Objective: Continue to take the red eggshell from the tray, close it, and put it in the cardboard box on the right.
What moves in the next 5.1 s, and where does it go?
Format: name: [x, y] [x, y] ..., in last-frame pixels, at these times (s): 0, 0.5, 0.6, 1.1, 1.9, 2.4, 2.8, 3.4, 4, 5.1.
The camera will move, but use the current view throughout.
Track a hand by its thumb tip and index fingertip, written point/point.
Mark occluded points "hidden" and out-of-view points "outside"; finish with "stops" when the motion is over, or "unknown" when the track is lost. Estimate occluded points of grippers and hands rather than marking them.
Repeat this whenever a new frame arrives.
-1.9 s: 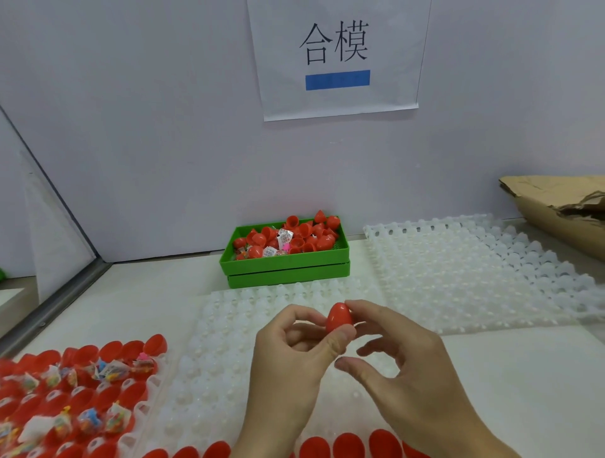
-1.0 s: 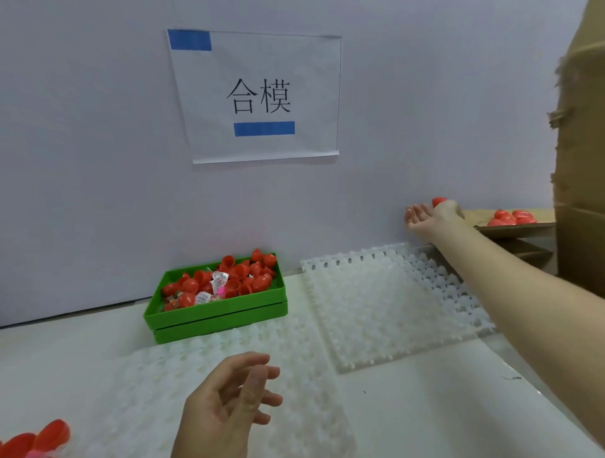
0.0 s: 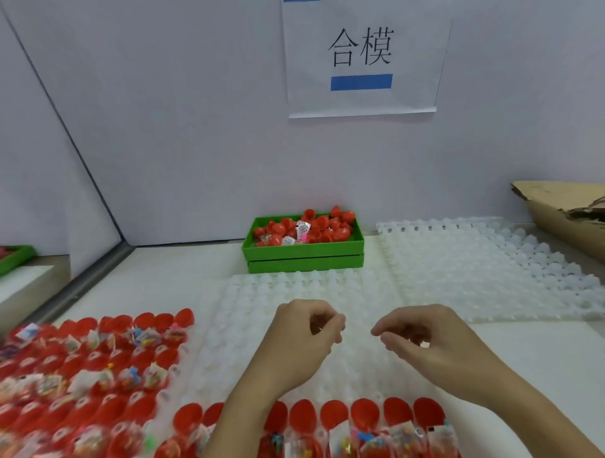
red plastic eggshell: [436, 430] [436, 430] [436, 430] [430, 407] [384, 321] [382, 306] stops
left hand: [341, 315]/[346, 333] [354, 317]/[356, 336] [354, 315]/[357, 332] [366, 323]/[372, 338] [401, 343]/[386, 330] [395, 326]/[385, 297] [398, 320]/[398, 304] [384, 317]/[388, 305] [391, 322]/[384, 288] [387, 324]/[385, 288]
right hand: [380, 337]/[369, 343] [428, 401]/[432, 394] [424, 415]/[425, 402] [413, 382]/[424, 391] [397, 309]/[404, 311] [393, 315]/[385, 288] [395, 322]/[389, 289] [385, 327]/[384, 294] [391, 317]/[385, 287] [394, 315]/[388, 289]

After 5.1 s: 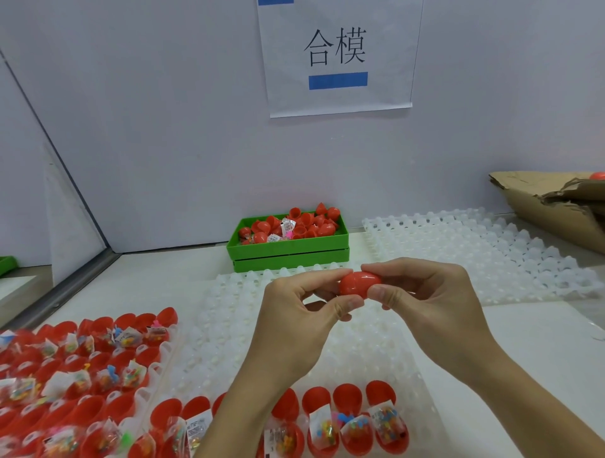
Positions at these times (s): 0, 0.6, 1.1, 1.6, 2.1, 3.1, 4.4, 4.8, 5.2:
left hand: [363, 302]/[360, 267] [364, 304]/[361, 269] [361, 293]/[359, 265] [360, 296]/[354, 260] [357, 301]/[356, 260] [349, 294]/[354, 258] [381, 313]/[362, 272] [360, 297]/[352, 266] [357, 295]/[350, 262]
right hand: [369, 291]/[363, 267] [365, 288]/[363, 265] [366, 288]/[360, 266] [373, 279]/[362, 255] [370, 286]/[364, 263] [361, 291]/[356, 267] [353, 288]/[340, 277] [354, 286]/[336, 272] [355, 287]/[335, 270]

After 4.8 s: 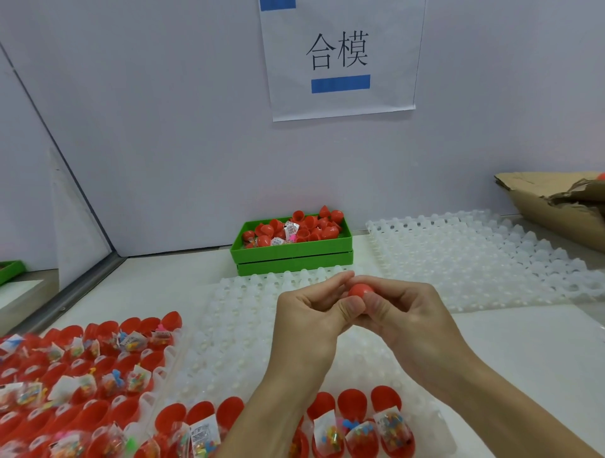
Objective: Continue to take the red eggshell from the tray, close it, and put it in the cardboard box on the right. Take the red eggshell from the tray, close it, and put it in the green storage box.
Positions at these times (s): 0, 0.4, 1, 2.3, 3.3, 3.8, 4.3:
red plastic eggshell: [360, 294] [358, 290] [349, 284] [353, 282] [470, 184] [562, 180] hidden
left hand: [364, 301]/[356, 270] [361, 299]/[354, 266] [338, 281]/[374, 283] [364, 291]/[358, 265] [366, 287]/[360, 260] [358, 294]/[363, 272] [342, 300]/[354, 303]
right hand: [358, 291]/[340, 276] [359, 292]/[339, 275] [346, 312]/[349, 251] [370, 279]/[357, 268] [470, 187]/[456, 185] [507, 186]/[498, 179] [370, 318]/[354, 321]

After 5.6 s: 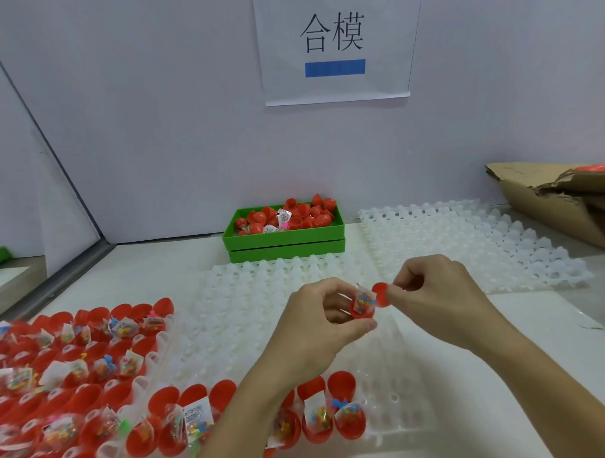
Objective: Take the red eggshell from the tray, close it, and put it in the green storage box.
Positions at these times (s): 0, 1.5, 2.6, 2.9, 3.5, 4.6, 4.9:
red plastic eggshell: [370, 299] [360, 280] [356, 277] [355, 275] [359, 270] [357, 278] [354, 283]
left hand: [378, 324]/[366, 296] [359, 289]/[362, 275] [352, 280]/[357, 259] [346, 278]/[350, 260] [357, 280]/[347, 246] [360, 290]/[355, 254] [346, 291]/[352, 263]
right hand: [384, 288]/[395, 300] [367, 278]/[364, 264] [359, 286]/[360, 267] [356, 286]/[357, 267] [365, 280]/[364, 260] [362, 284]/[358, 260] [360, 287]/[353, 265]

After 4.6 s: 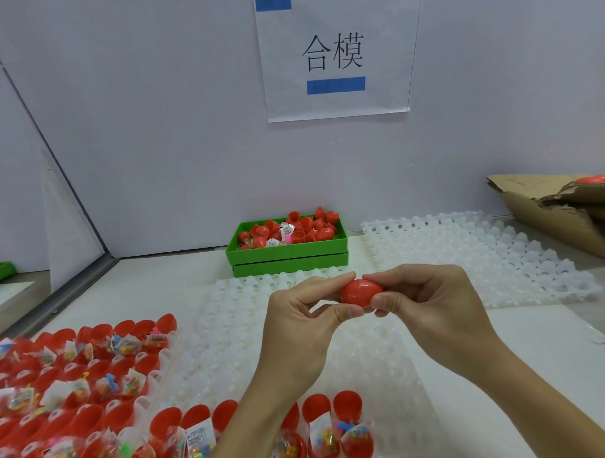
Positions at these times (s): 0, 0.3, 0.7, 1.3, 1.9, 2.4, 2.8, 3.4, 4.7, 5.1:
red plastic eggshell: [361, 294] [359, 299] [359, 295] [357, 306] [361, 290] [360, 290] [361, 297] [361, 297] [357, 302] [358, 296]
left hand: [364, 307]/[359, 271] [350, 307]/[356, 279] [352, 305]/[356, 277] [341, 307]/[352, 288] [369, 299]/[364, 272] [354, 296]/[356, 267] [356, 306]/[363, 277] [352, 305]/[362, 276] [369, 310]/[365, 280] [360, 300]/[366, 277]
right hand: [367, 300]/[362, 277] [365, 304]/[357, 282] [368, 298]/[359, 272] [366, 308]/[350, 292] [366, 294]/[358, 274] [368, 296]/[362, 274] [366, 305]/[361, 282] [365, 303]/[361, 281] [351, 303]/[337, 291] [356, 295]/[339, 279]

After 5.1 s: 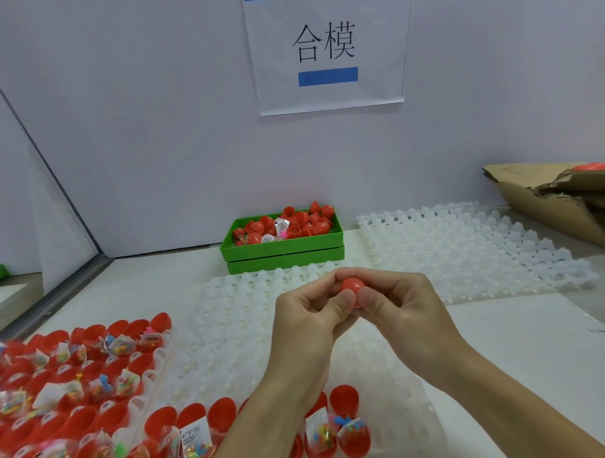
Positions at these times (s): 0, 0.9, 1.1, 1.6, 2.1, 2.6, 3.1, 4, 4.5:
left hand: [355, 294]/[361, 270] [347, 282]/[348, 278] [338, 278]/[344, 274] [352, 288]/[344, 257] [354, 290]/[364, 276] [349, 283]/[354, 268] [345, 282]/[354, 259] [360, 297]/[350, 258] [361, 301]/[353, 259]
right hand: [350, 289]/[333, 273] [342, 307]/[343, 266] [346, 301]/[343, 260] [359, 292]/[354, 261] [356, 292]/[353, 263] [352, 297]/[346, 267] [352, 291]/[353, 262] [355, 289]/[355, 261] [359, 291]/[352, 264]

